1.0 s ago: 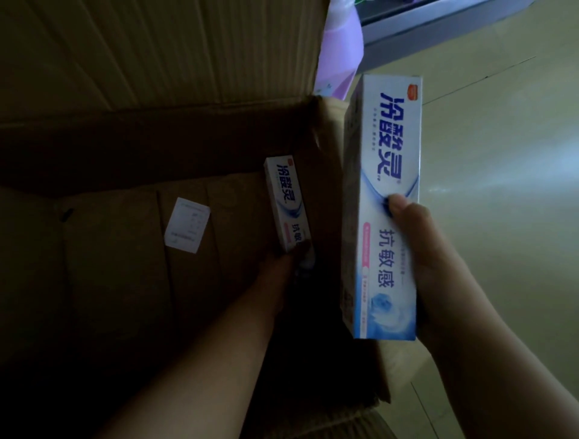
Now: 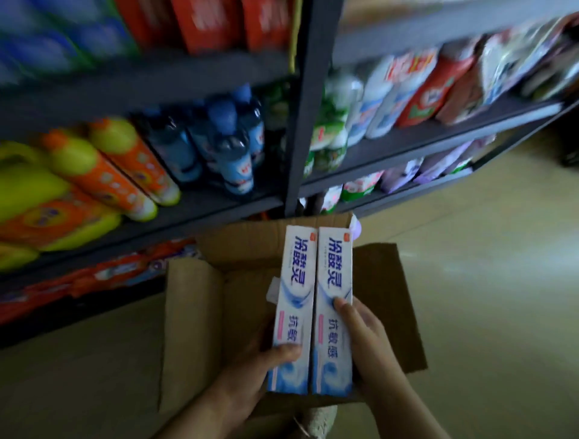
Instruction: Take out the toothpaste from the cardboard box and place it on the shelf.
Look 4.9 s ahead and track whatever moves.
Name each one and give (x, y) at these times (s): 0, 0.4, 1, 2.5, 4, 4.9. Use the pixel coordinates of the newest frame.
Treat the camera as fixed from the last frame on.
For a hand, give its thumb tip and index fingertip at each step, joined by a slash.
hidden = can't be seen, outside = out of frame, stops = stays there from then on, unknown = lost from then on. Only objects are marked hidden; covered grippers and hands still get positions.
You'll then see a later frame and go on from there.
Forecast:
pair of white and blue toothpaste boxes: (333, 310) outside hidden hidden hidden hidden
pair of white and blue toothpaste boxes: (294, 310) outside hidden hidden hidden hidden
right hand: (332, 305)/(322, 296) outside/(93, 346) unknown

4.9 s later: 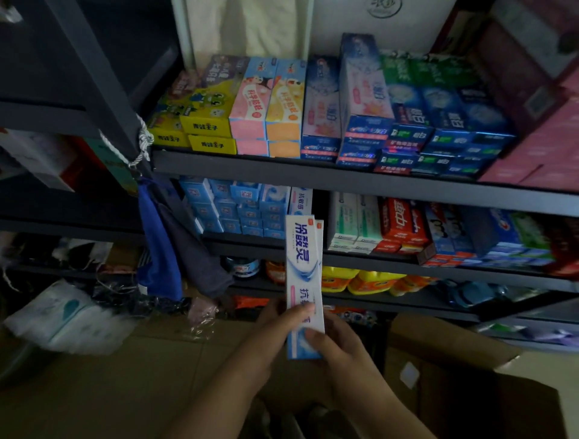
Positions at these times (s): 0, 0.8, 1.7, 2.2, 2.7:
pair of white and blue toothpaste boxes: (305, 286) (298, 205) stops
left hand: (323, 307)/(309, 299) (246, 279)/(247, 274) (239, 296)/(240, 291) (237, 301)/(239, 297) (238, 292)/(239, 288)
right hand: (298, 335)/(302, 309) (300, 197)/(301, 205) (290, 222)/(303, 206) (290, 206)/(301, 188) (295, 215)/(310, 186)

